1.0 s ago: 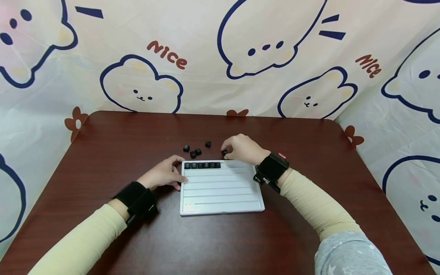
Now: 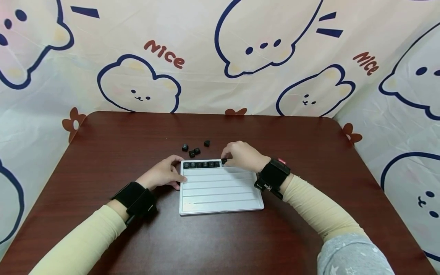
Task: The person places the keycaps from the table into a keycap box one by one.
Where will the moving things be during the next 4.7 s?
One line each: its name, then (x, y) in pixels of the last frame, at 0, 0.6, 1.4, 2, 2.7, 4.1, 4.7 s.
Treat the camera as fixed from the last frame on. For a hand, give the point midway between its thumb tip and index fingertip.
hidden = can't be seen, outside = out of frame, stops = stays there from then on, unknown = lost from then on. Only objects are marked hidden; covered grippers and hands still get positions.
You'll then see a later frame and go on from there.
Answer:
right hand: (231, 164) (230, 165) (229, 166) (229, 165) (229, 166) (229, 162) (227, 154)

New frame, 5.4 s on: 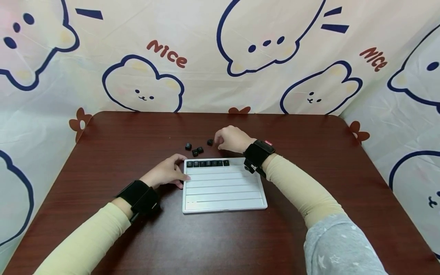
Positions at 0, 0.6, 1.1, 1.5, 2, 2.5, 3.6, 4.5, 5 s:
black keycap: (210, 142) (209, 142) (209, 141) (210, 141) (210, 142) (212, 142) (216, 144) (221, 144) (223, 145)
right hand: (225, 146) (217, 141) (216, 141) (217, 142) (216, 144) (218, 145) (221, 147) (226, 146) (228, 147)

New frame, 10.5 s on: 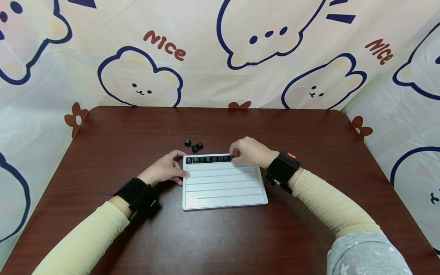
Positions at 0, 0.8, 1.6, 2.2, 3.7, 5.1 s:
right hand: (239, 159) (240, 159) (242, 156) (236, 151) (209, 144) (208, 147)

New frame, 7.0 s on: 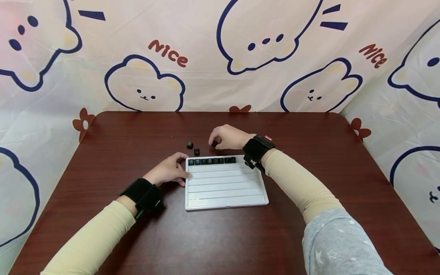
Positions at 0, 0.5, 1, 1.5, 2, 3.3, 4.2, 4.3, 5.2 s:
black keycap: (214, 144) (222, 145) (230, 148) (236, 151) (238, 157) stops
right hand: (221, 146) (228, 147) (236, 150) (242, 154) (244, 160) stops

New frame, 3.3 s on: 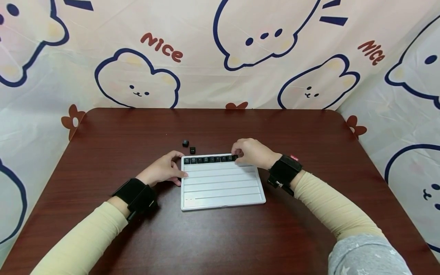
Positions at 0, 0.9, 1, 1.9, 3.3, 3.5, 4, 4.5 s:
right hand: (242, 161) (242, 160) (242, 160) (242, 159) (210, 147) (205, 148) (201, 150) (198, 152)

